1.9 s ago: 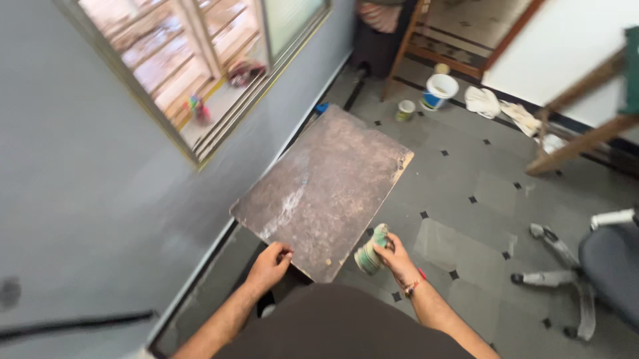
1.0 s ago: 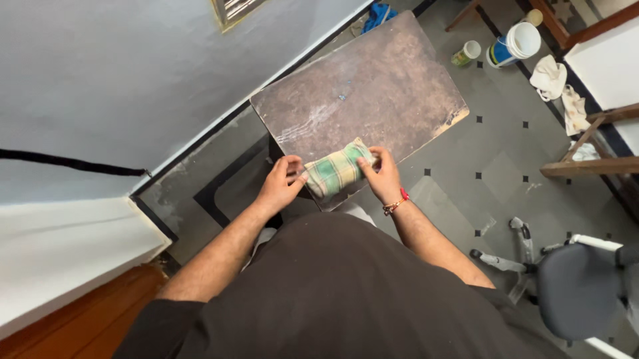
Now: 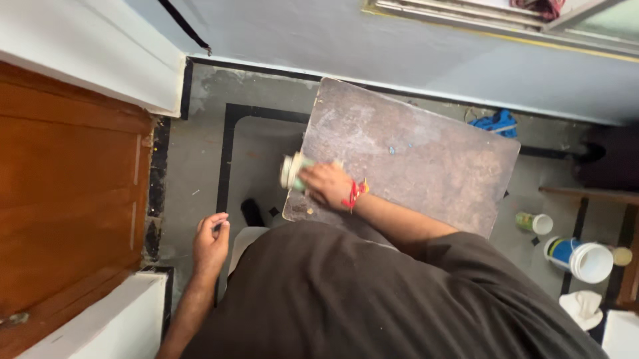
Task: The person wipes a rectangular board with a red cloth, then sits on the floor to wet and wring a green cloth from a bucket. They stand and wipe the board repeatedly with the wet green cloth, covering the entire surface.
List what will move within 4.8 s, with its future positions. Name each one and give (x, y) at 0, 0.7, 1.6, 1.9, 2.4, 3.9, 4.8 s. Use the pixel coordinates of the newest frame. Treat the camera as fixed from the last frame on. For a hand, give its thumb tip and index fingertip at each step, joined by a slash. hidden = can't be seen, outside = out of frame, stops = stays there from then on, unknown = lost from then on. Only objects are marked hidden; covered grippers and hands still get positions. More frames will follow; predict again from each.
green and cream plaid cloth: (301, 173) (302, 214) (444, 191) (343, 207) (380, 176) (335, 126) (407, 125)
left hand: (229, 222)/(228, 214) (206, 224)/(206, 216) (241, 229)/(241, 223) (314, 214)/(306, 189) (322, 216)/(315, 189) (308, 215)/(283, 174) (293, 210)/(288, 168)
right hand: (319, 181)/(305, 164) (321, 223)/(312, 211) (437, 193)/(452, 183) (358, 212)/(346, 203) (387, 192)/(384, 180) (351, 140)/(347, 134) (405, 110)/(415, 93)

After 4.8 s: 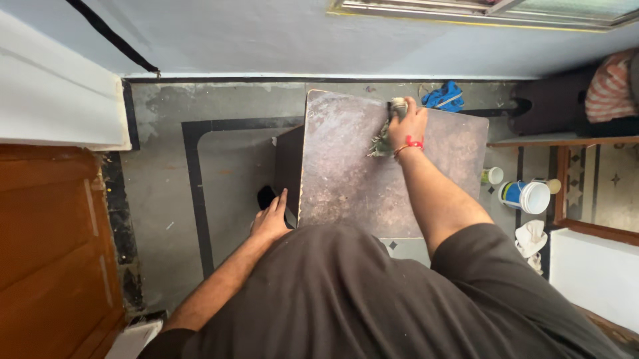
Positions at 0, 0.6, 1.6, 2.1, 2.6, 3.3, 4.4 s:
green and cream plaid cloth: (391, 124) (444, 138) (444, 141) (432, 163) (431, 175) (383, 180) (358, 236)
left hand: (300, 227)/(283, 187) (324, 234)/(290, 187) (325, 229)/(308, 193) (323, 227)/(305, 191) (313, 230)/(296, 186) (309, 236)/(290, 202) (264, 261)/(259, 256)
right hand: (387, 111)/(393, 93) (445, 130)/(448, 115) (447, 150)/(445, 144) (442, 169)/(438, 160) (432, 185)/(433, 177) (388, 191)/(384, 179) (368, 241)/(359, 230)

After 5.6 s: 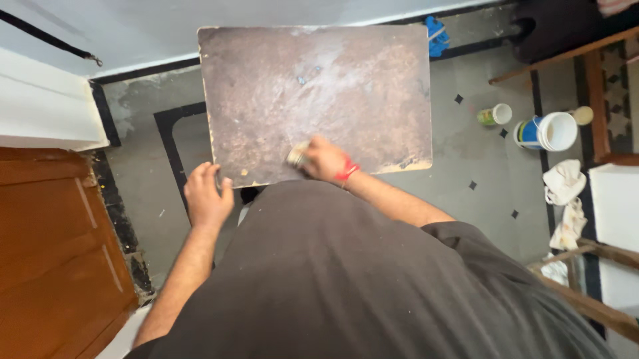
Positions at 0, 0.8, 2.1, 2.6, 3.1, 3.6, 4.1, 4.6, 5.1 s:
green and cream plaid cloth: (300, 156) (391, 82) (430, 139) (442, 95) (406, 102) (382, 102) (406, 52) (319, 113) (257, 115)
left hand: (228, 180)/(219, 166) (261, 188)/(253, 164) (240, 186)/(247, 163) (263, 150)/(256, 131) (264, 153)/(258, 134) (265, 153)/(259, 134) (261, 152)/(254, 132) (249, 158)/(244, 141) (170, 159)/(167, 149)
right hand: (313, 160)/(307, 154) (383, 75)/(388, 59) (423, 143)/(435, 131) (437, 111)/(440, 99) (408, 116)/(404, 102) (386, 112)/(381, 99) (399, 61)/(405, 46) (324, 119)/(318, 100) (268, 123)/(259, 109)

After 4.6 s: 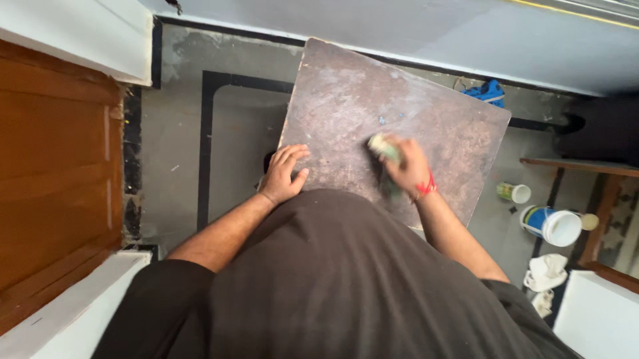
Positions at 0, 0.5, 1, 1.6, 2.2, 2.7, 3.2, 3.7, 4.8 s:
green and cream plaid cloth: (385, 152) (327, 131) (279, 117) (441, 126) (511, 151) (482, 165) (374, 185) (412, 206) (519, 219)
left hand: (305, 170)/(307, 152) (231, 143)/(232, 133) (229, 133)/(233, 129) (238, 141)/(241, 135) (308, 174)/(308, 141) (309, 177)/(308, 144) (309, 181)/(312, 147) (309, 187)/(319, 153) (312, 175)/(323, 143)
right hand: (388, 159)/(389, 140) (334, 142)/(331, 126) (291, 132)/(280, 109) (446, 120)/(457, 104) (513, 146)/(525, 134) (477, 177)/(481, 170) (378, 196)/(379, 179) (401, 213)/(414, 204) (508, 218)/(521, 206)

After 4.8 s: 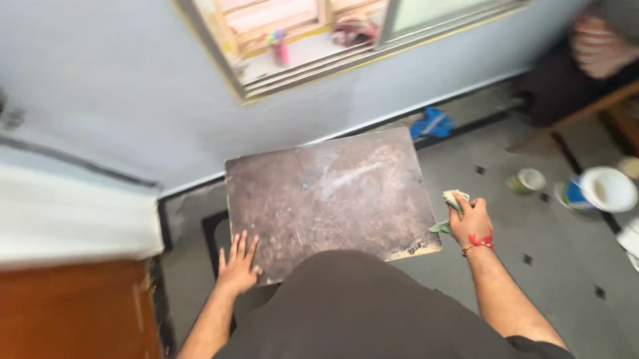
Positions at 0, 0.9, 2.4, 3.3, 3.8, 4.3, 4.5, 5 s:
green and cream plaid cloth: (453, 207) (371, 212) (306, 235) (261, 215) (327, 206) (375, 162) (404, 160) (414, 172)
left hand: (259, 266)/(256, 235) (288, 251)/(260, 237) (260, 251)/(256, 233) (270, 225)/(259, 206) (322, 214)/(318, 202) (377, 172)/(375, 166) (398, 163)/(399, 154) (411, 177)/(410, 165)
right hand: (445, 212)/(448, 196) (384, 213)/(371, 202) (309, 241)/(318, 222) (372, 216)/(369, 200) (380, 215)/(376, 196) (376, 216)/(373, 198) stops

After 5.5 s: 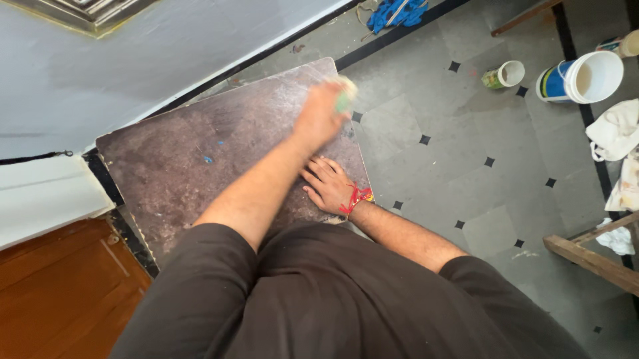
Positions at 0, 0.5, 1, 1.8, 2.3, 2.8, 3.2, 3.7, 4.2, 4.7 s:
green and cream plaid cloth: (342, 97) (308, 82) (157, 176) (124, 139) (147, 232) (234, 239) (301, 214) (301, 192) (199, 213) (207, 178)
left hand: (344, 117)/(342, 88) (309, 96)/(308, 76) (170, 179)/(152, 169) (133, 151)/(120, 134) (153, 241)/(145, 231) (245, 245)/(233, 237) (304, 211)/(289, 196) (207, 234)/(192, 214) (184, 247)/(169, 226) (182, 245)/(169, 226)
right hand: (306, 189)/(301, 171) (308, 189)/(302, 171) (305, 188)/(299, 170) (302, 211)/(299, 193) (298, 211)/(296, 191) (340, 225)/(330, 211) (343, 243)/(333, 223) (321, 194)/(307, 181) (219, 216)/(203, 208) (232, 196)/(209, 183)

